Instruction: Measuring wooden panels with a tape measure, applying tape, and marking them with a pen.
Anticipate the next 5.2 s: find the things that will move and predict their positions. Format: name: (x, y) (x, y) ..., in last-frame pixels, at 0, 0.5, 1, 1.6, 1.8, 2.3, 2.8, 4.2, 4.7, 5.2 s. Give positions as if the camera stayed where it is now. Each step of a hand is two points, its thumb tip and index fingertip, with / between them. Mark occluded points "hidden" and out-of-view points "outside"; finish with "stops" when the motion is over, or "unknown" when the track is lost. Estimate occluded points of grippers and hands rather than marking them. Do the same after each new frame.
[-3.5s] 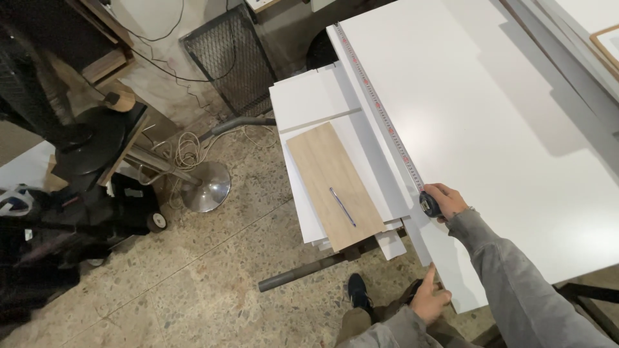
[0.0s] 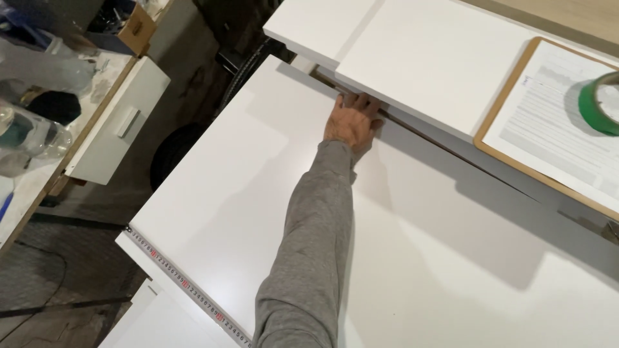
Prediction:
green tape roll: (605, 104) (605, 104) (605, 104) (605, 104) (605, 104) (605, 104) (605, 104) outside outside outside
left hand: (381, 122)/(375, 99) (385, 170)/(376, 140) outside outside outside outside outside unknown

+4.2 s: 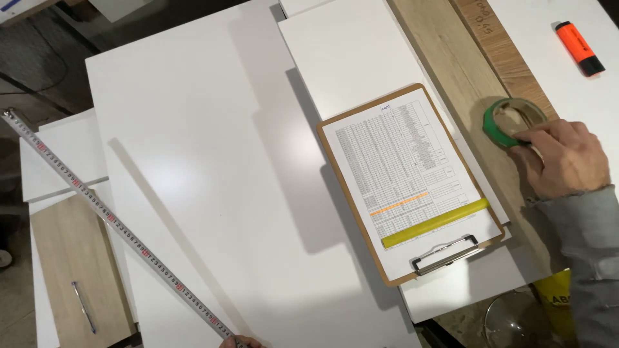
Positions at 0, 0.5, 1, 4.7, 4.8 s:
green tape roll: (514, 122) (525, 111) stops
yellow strip: (434, 223) (434, 223) (434, 223) (397, 156) (399, 154)
right hand: (523, 150)/(530, 140) (445, 212)/(443, 179) (420, 225)/(420, 184) (445, 149)/(437, 138) (446, 146)/(438, 136)

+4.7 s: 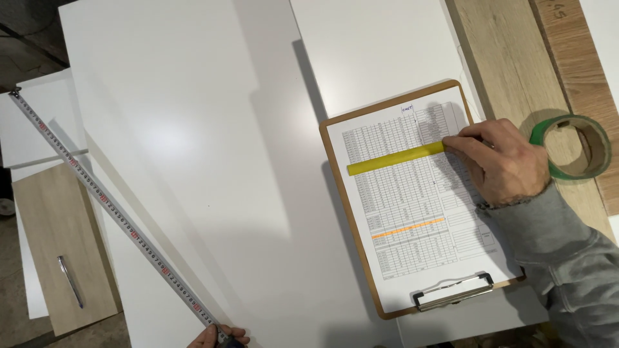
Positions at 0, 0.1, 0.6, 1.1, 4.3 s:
tape measure: (228, 341) (230, 339) (238, 331) (241, 331) outside
yellow strip: (399, 158) (401, 155) (404, 134) (404, 131) (402, 124)
left hand: (212, 324)/(228, 328) (213, 322)/(229, 326) (217, 309)/(236, 312) (219, 304)/(238, 307) unknown
right hand: (461, 152)/(453, 138) (463, 149)/(455, 136) (469, 126)/(458, 115) (469, 136)/(467, 122) outside/(399, 333)

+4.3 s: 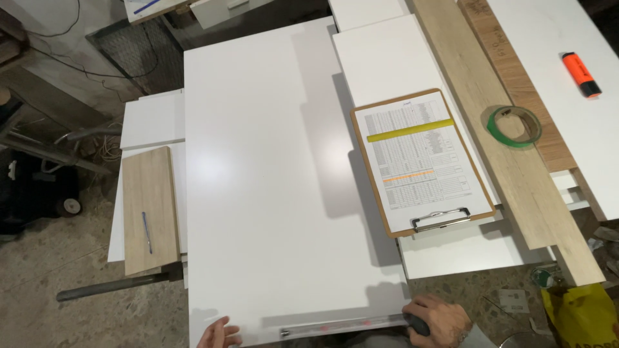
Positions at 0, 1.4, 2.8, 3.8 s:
tape measure: (417, 324) (442, 300) (445, 301) (456, 303)
right hand: (415, 330)/(406, 309) (443, 311)/(446, 286) (435, 314)/(439, 289) (445, 317)/(451, 290)

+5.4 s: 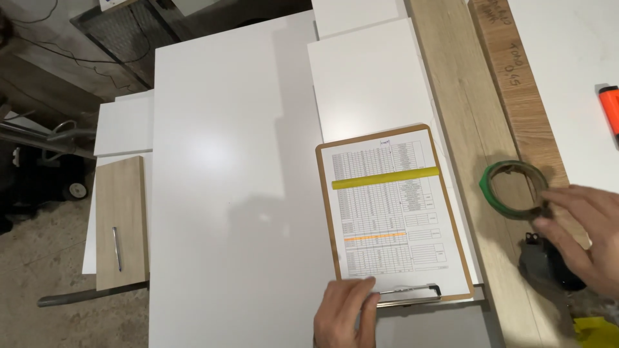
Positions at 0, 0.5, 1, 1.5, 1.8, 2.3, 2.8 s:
green tape roll: (514, 189) (519, 192) (443, 258) outside outside outside outside
left hand: (373, 297)/(371, 282) (381, 335)/(378, 321) unknown
right hand: (538, 224)/(551, 197) (519, 219)/(525, 210) (463, 294)/(471, 288) outside outside outside outside

